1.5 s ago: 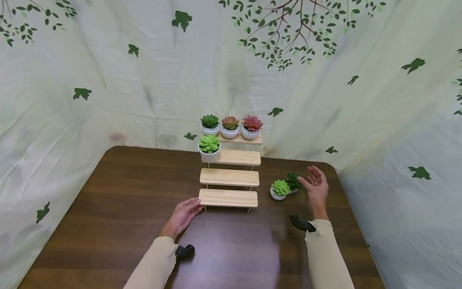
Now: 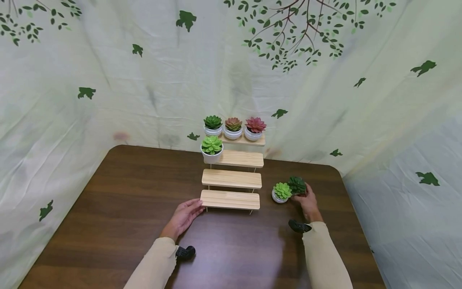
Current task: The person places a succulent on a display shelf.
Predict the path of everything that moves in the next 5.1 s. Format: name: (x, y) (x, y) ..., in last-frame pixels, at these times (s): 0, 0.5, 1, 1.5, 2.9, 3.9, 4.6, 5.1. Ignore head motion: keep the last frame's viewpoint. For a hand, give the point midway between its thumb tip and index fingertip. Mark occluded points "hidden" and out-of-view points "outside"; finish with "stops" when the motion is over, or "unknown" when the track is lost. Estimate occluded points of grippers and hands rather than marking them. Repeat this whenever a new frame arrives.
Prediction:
dark green succulent in square pot: (297, 187) (294, 192) (297, 195) (301, 195) (279, 159) (245, 149) (237, 150) (235, 149)
right hand: (290, 189) (285, 192) (290, 196) (295, 194) (270, 160) (236, 151) (228, 152) (227, 151)

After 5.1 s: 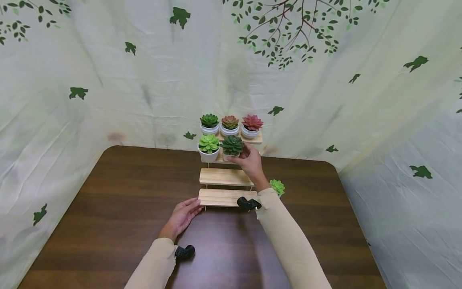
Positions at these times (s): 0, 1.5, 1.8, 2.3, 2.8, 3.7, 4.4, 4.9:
light green succulent in ribbed round pot: (276, 189) (276, 189) (275, 190) (274, 190) (274, 191) (277, 184) (275, 156) (259, 152)
right hand: (224, 150) (272, 179) (271, 185) (267, 191) (267, 193) (270, 185) (267, 157) (252, 154)

